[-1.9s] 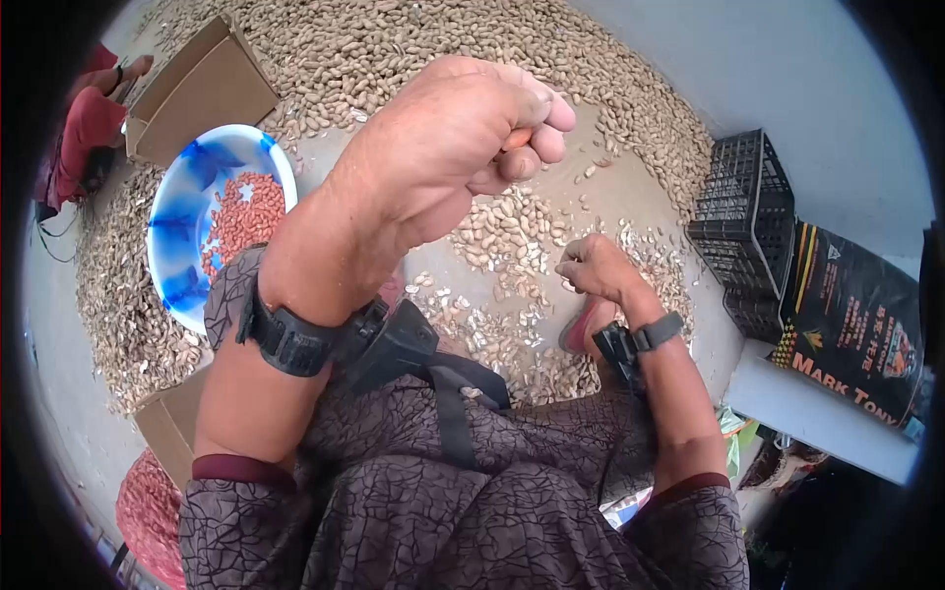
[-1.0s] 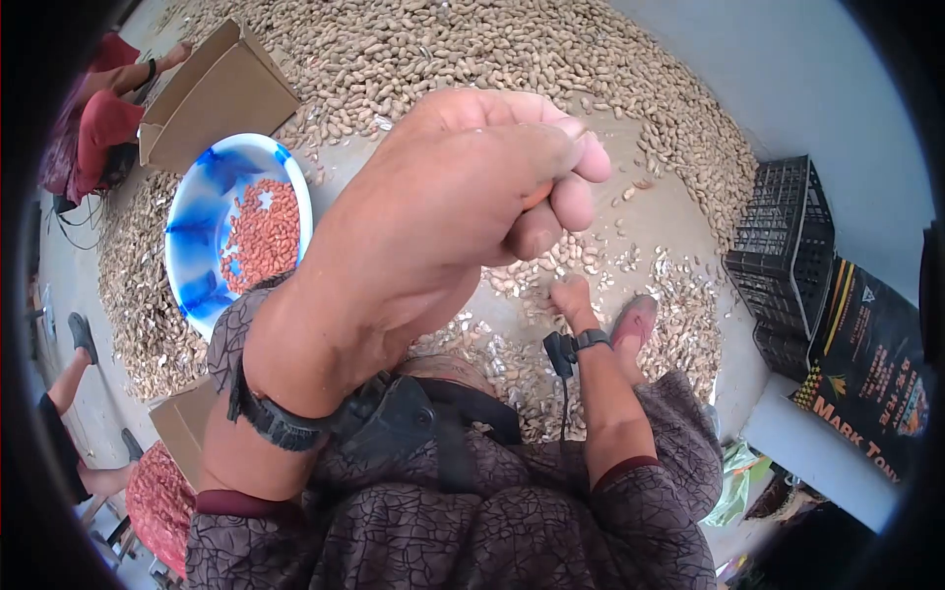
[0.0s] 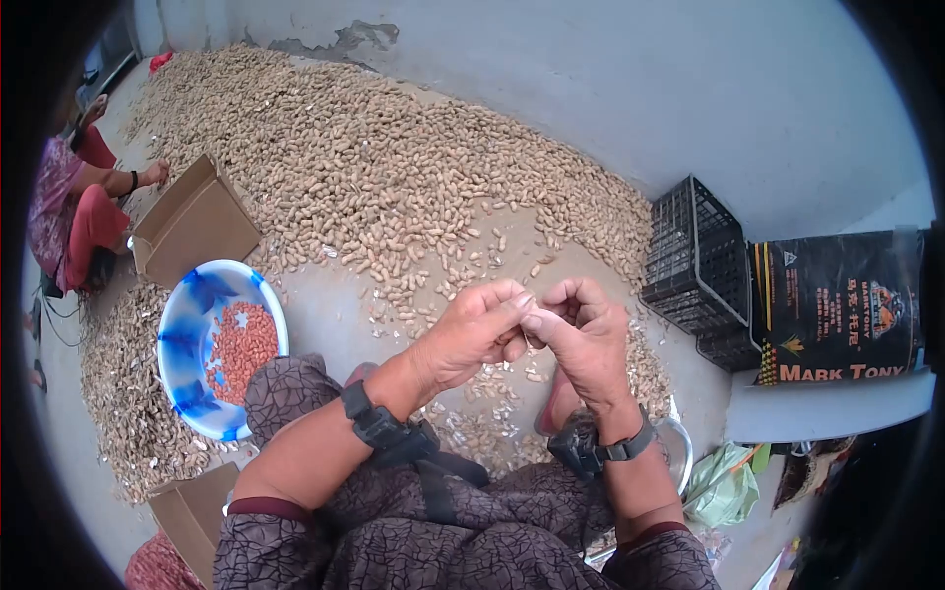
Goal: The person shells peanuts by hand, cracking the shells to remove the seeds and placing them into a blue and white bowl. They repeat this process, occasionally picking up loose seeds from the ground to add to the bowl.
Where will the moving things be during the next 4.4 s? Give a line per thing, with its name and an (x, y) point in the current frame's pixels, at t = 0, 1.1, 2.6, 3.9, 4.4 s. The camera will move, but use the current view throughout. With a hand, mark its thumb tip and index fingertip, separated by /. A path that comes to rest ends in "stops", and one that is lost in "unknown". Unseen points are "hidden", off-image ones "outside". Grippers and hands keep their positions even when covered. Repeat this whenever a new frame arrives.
peanut pod: (530, 313) (529, 291) (492, 248) (508, 260) (492, 281)
left hand: (528, 295)/(534, 313) (520, 263)/(559, 293) (481, 236)/(504, 235) (493, 251)/(505, 278) (490, 290)/(515, 285)
right hand: (528, 318)/(538, 310) (541, 287)/(524, 276) (505, 243)/(498, 258) (512, 272)/(505, 264) (506, 280)/(494, 277)

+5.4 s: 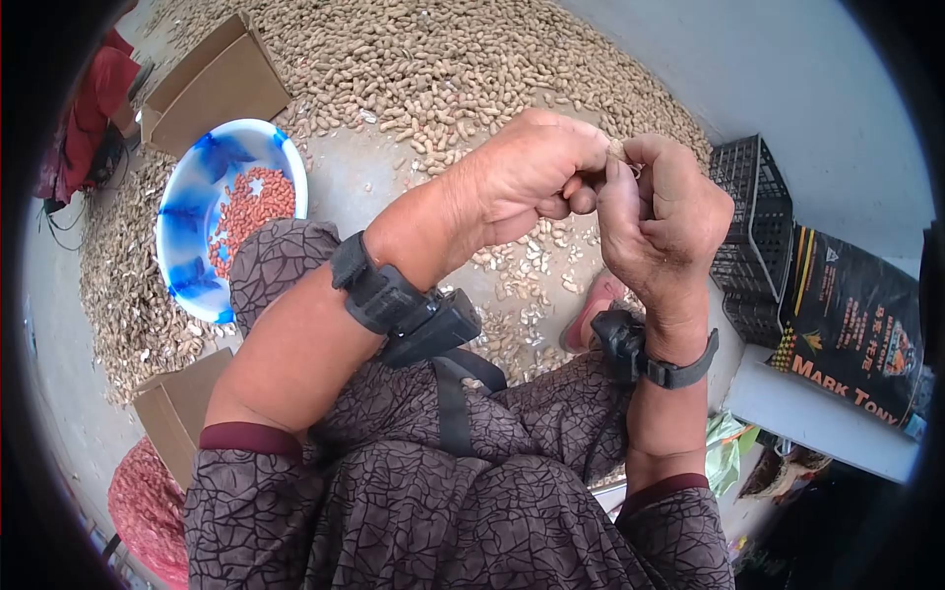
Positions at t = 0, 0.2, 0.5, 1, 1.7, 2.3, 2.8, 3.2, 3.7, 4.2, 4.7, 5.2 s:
handful of red peanut seeds: (571, 187) (573, 188) (553, 136) (508, 103) (494, 88) (515, 95) (517, 88) hidden hidden hidden hidden hidden
peanut pod: hidden hidden hidden hidden hidden hidden hidden hidden (507, 184) (646, 169) (679, 195) (688, 197)
left hand: (612, 152)/(613, 172) (615, 147)/(614, 171) (580, 93)/(590, 128) (532, 52)/(564, 68) (487, 42)/(528, 61) (503, 44)/(540, 67) (510, 39)/(548, 62) (290, 46)/(301, 58) (369, 93)/(372, 92) (635, 174)/(633, 180) (676, 206)/(690, 196) (680, 219)/(701, 198)
right hand: (629, 166)/(636, 170) (629, 166)/(634, 171) (614, 211)/(621, 217) (533, 246)/(539, 243) (523, 247)/(518, 246) (509, 247)/(508, 250) (500, 257)/(503, 257) (498, 223)/(498, 224) (509, 189)/(503, 183) (646, 184)/(640, 158) (681, 205)/(674, 162) (681, 197)/(668, 174)

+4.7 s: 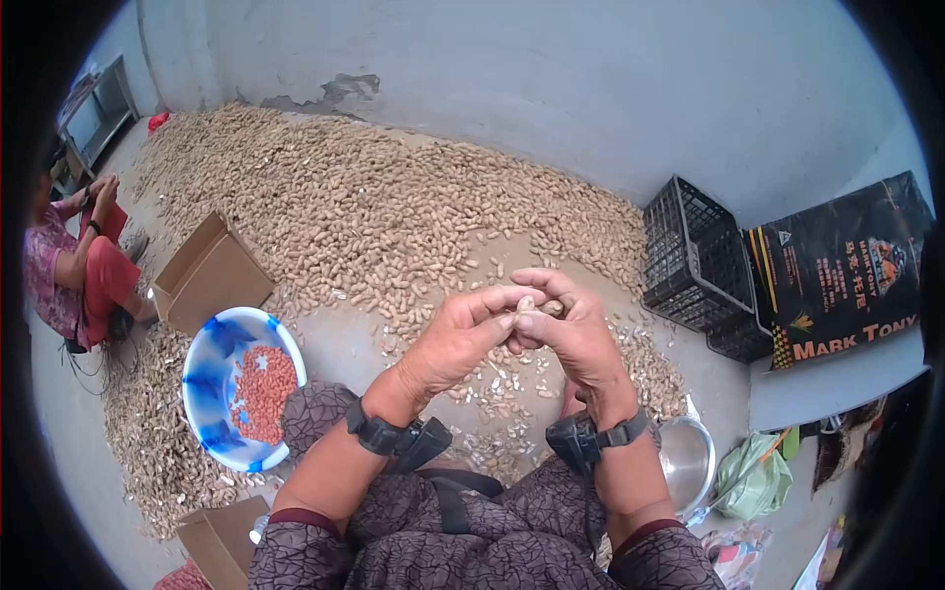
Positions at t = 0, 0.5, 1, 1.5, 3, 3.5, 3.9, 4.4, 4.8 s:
peanut pod: (526, 305) (539, 301) (540, 296) hidden (524, 277) (516, 280) (531, 281) (535, 302) (529, 305)
left hand: (521, 316)/(540, 300) (534, 321)/(554, 295) (540, 318)/(555, 297) (538, 307)/(553, 285) (515, 280)/(533, 273) (502, 263)/(519, 284) (516, 266)/(526, 291) (532, 302)/(544, 309) (542, 310)/(548, 317)
right hand: (522, 314)/(519, 281) (529, 305)/(520, 291) (531, 297)/(520, 295) (538, 288)/(525, 290) (531, 273)/(526, 287) (516, 292)/(515, 291) (536, 284)/(535, 287) (549, 295)/(539, 289) (547, 316)/(540, 303)

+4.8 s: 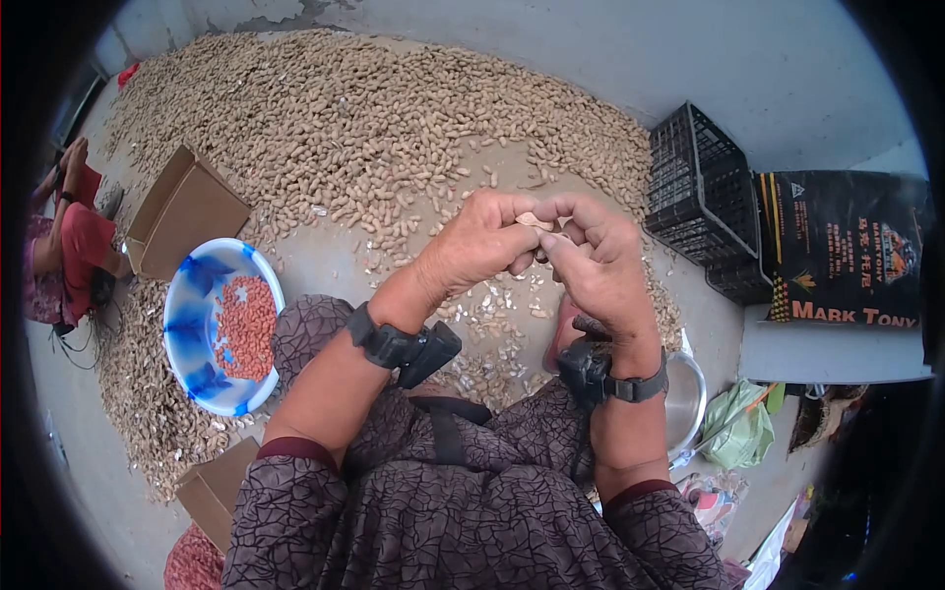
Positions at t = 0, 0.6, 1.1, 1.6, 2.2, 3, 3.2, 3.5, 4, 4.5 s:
peanut pod: hidden hidden (554, 227) (531, 218) (547, 230) (534, 223) (533, 219) (531, 214) (529, 205) (506, 196)
left hand: (548, 230)/(555, 239) (551, 221)/(565, 226) (556, 243)/(558, 244) (527, 217)/(533, 224) (537, 223)/(549, 222) (523, 221)/(561, 219) (531, 220)/(562, 228) (526, 204)/(562, 213) (519, 202)/(545, 190) (499, 194)/(524, 192)
right hand: (554, 238)/(546, 222) (630, 192)/(605, 214) (576, 184)/(531, 211) (556, 215)/(547, 215) (561, 215)/(550, 206) (538, 219)/(520, 202) (540, 220)/(520, 203) (540, 211)/(523, 196) (538, 195)/(535, 213) (515, 187)/(510, 204)

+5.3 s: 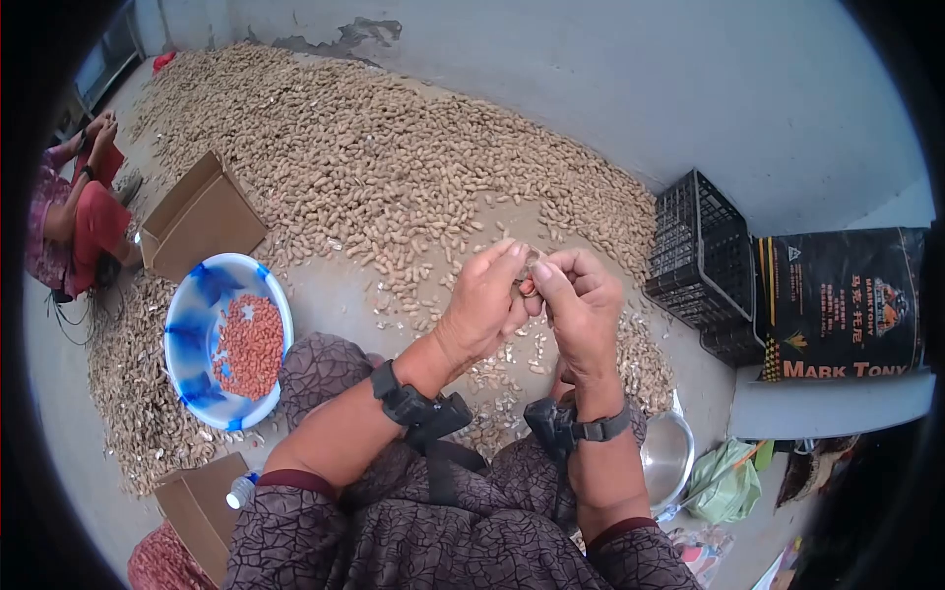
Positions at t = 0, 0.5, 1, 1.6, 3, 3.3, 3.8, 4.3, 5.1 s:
peanut pod: (530, 260) (542, 279) hidden hidden hidden hidden hidden hidden hidden
handful of red peanut seeds: (527, 286) (475, 262) (423, 238) (381, 216) (397, 226) (401, 230) (402, 226) hidden hidden
peanut pod: hidden hidden hidden hidden hidden hidden hidden (480, 247) (542, 307)
left hand: (520, 248)/(542, 270) (531, 269)/(534, 291) (434, 206)/(459, 227) (384, 176)/(415, 185) (386, 190)/(417, 198) (387, 194)/(418, 203) (398, 185)/(424, 200) (431, 210)/(449, 234) (543, 304)/(558, 305)
right hand: (542, 267)/(539, 269) (552, 275)/(558, 281) (506, 377)/(517, 376) (463, 343)/(468, 347) (450, 333)/(444, 344) (466, 327)/(465, 329) (467, 318)/(470, 317) (486, 251)/(483, 241) (545, 314)/(534, 278)

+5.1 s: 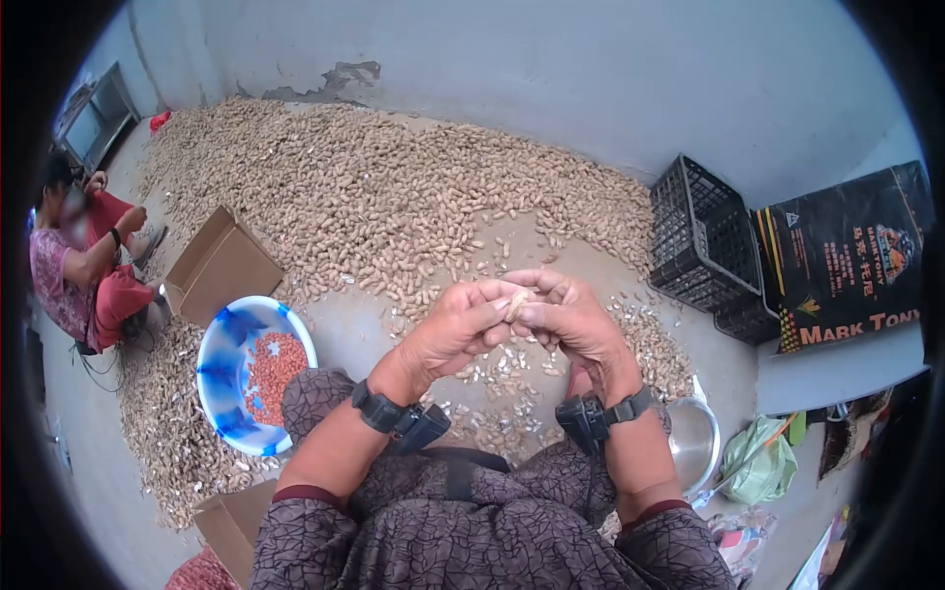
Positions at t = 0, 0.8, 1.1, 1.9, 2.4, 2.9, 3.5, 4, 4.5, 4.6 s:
peanut pod: (517, 305) (529, 288) (526, 275) (519, 249) (537, 250) (557, 261) hidden hidden hidden hidden
peanut pod: hidden (548, 320) (531, 298) hidden hidden hidden hidden (572, 280) (548, 264) (551, 250)
left hand: (514, 302)/(532, 302) (531, 287)/(544, 305) (511, 254)/(538, 262) (511, 243)/(527, 241) (526, 240)/(542, 258) (546, 251)/(559, 266) (571, 294)/(573, 310) (571, 291)/(576, 274) (530, 249)/(546, 254) (534, 252)/(550, 251)
right hand: (518, 311)/(511, 282) (520, 276)/(496, 273) (515, 255)/(485, 262) (530, 245)/(525, 254) (537, 264)/(540, 263) (568, 247)/(568, 255) (602, 223)/(589, 243) (589, 221)/(548, 251) (564, 251)/(564, 255) (571, 241)/(569, 248)

